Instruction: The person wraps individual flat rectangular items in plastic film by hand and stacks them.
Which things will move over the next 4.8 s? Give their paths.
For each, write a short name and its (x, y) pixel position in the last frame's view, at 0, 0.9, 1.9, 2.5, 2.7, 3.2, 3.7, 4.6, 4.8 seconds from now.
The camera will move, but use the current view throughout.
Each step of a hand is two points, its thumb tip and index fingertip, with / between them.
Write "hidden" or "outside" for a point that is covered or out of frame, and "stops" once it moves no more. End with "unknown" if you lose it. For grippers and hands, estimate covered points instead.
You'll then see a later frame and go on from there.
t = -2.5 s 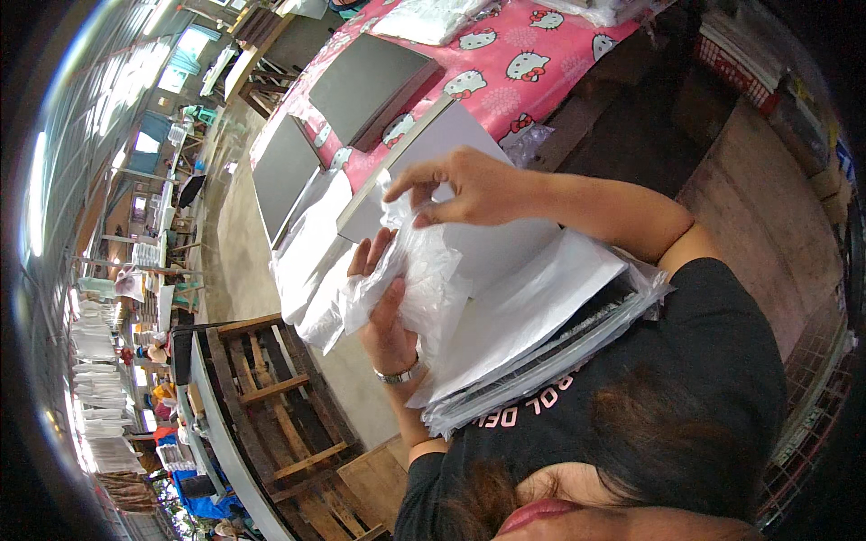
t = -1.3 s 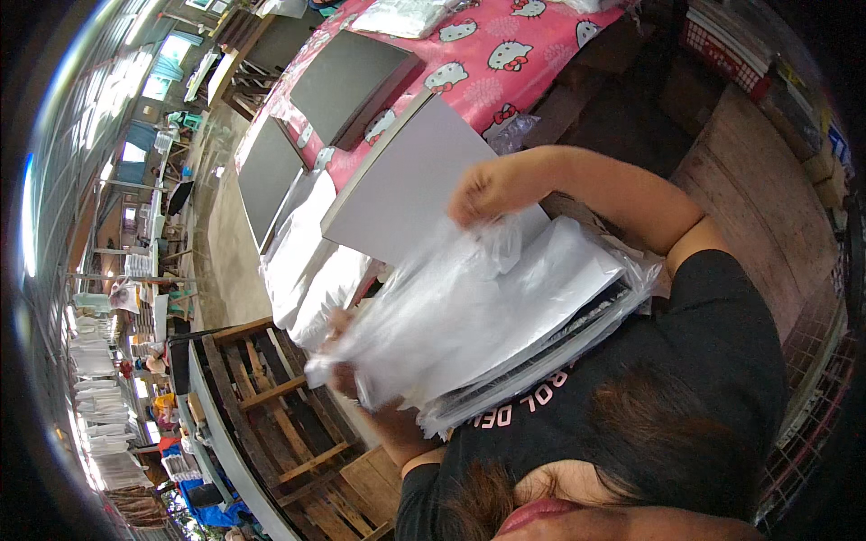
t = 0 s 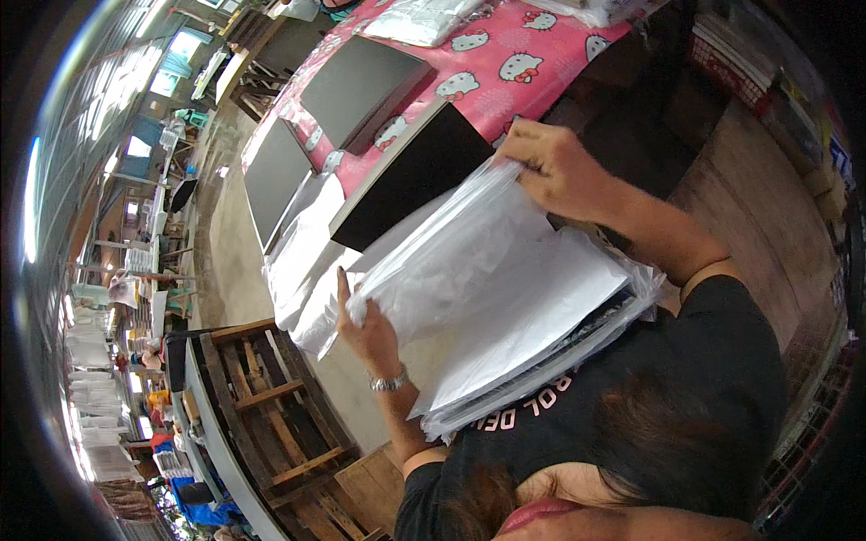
clear plastic bag: (447, 250) (531, 309) stops
flat black-and-white board: (433, 250) (539, 301) stops
clear plastic bag: hidden (388, 341) (428, 290) (430, 290) (482, 236) (446, 222) (468, 268) (488, 289) (505, 281)
flat black-and-white board: (409, 173) (409, 173) (409, 173) (409, 173) (409, 173) (409, 173) (472, 261) (488, 294) (505, 287)
left hand: (363, 299)/(341, 276) (359, 334)/(347, 319) (329, 310)/(344, 298) (344, 324)/(360, 305) (406, 322)/(409, 306) (349, 279)/(344, 259) (379, 318)/(361, 305) (452, 315)/(453, 314) (472, 326)/(471, 323)
right hand: (515, 173)/(487, 149) (494, 204)/(487, 189) (497, 227)/(480, 235) (478, 192)/(475, 192) (470, 125)/(454, 127) (487, 137)/(445, 107) (523, 182)/(497, 157) (549, 223)/(535, 221) (566, 218)/(566, 221)

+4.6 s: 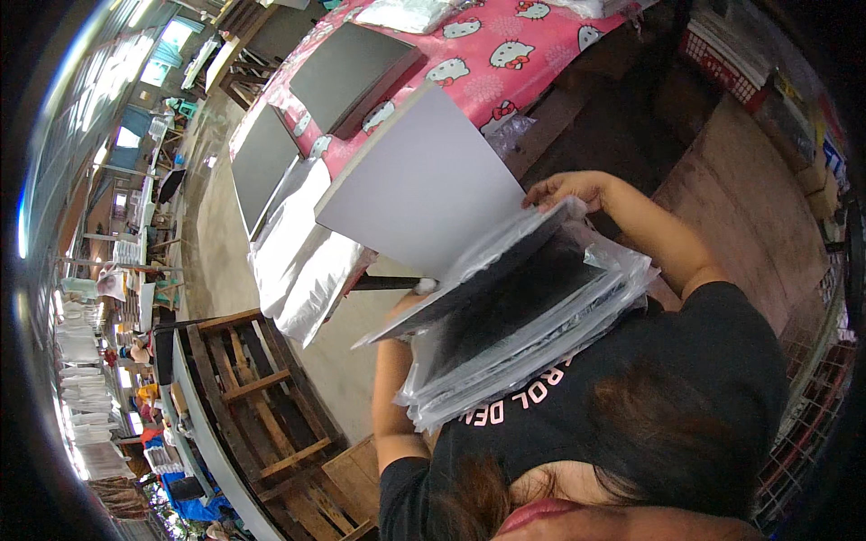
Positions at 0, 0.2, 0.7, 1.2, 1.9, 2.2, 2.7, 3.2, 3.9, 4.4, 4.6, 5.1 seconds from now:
clear plastic bag: (480, 270) (498, 266) (517, 292) (517, 292) (517, 292) (517, 292) (517, 292) (517, 292) hidden hidden hidden hidden
flat black-and-white board: (480, 277) (497, 273) (517, 292) (517, 292) (517, 292) (517, 292) (517, 292) (517, 292) hidden hidden hidden hidden
clear plastic bag: hidden hidden (374, 284) (406, 238) (452, 214) (462, 218) (465, 225) (394, 169) (504, 284) (522, 283) stops
flat black-and-white board: (424, 187) (424, 187) (424, 187) (424, 187) (424, 187) (424, 187) (424, 187) (441, 206) (517, 298) (523, 276) stops
clear plastic bag: hidden hidden hidden hidden hidden hidden hidden hidden hidden (394, 314) (381, 285) (412, 253)
left hand: (443, 298)/(444, 298) (462, 312)/(461, 309) (371, 285)/(352, 252) (389, 234)/(375, 218) (346, 309)/(359, 289) (397, 325)/(404, 308) (382, 302)/(383, 284) (333, 239)/(324, 221) (443, 317)/(442, 310) (401, 298)/(388, 272) (369, 301)/(322, 248) (380, 229)/(373, 221)
right hand: (544, 210)/(530, 209) (561, 209)/(561, 212) (500, 248)/(479, 224) (401, 204)/(400, 195) (478, 155)/(466, 168) (475, 139)/(458, 142) (487, 145)/(460, 142) (458, 119)/(435, 91) (557, 214)/(535, 202) (467, 217)/(450, 188) (405, 247)/(364, 210) (412, 196)/(420, 191)

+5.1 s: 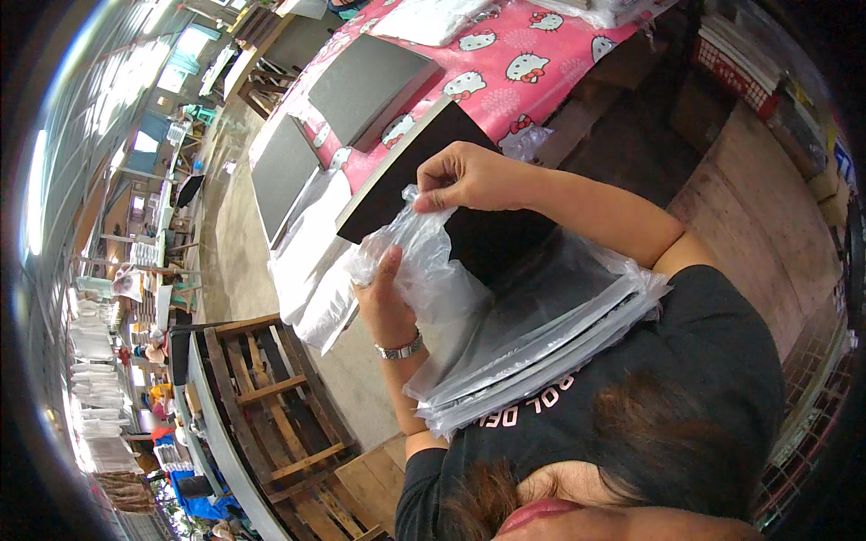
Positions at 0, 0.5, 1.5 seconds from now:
clear plastic bag: (422, 270) (447, 286) (427, 227)
left hand: (391, 248)/(383, 240) (383, 325)/(387, 299) (325, 286)/(330, 263)
right hand: (421, 216)/(428, 209) (495, 228)/(492, 241) (464, 149)/(441, 140)

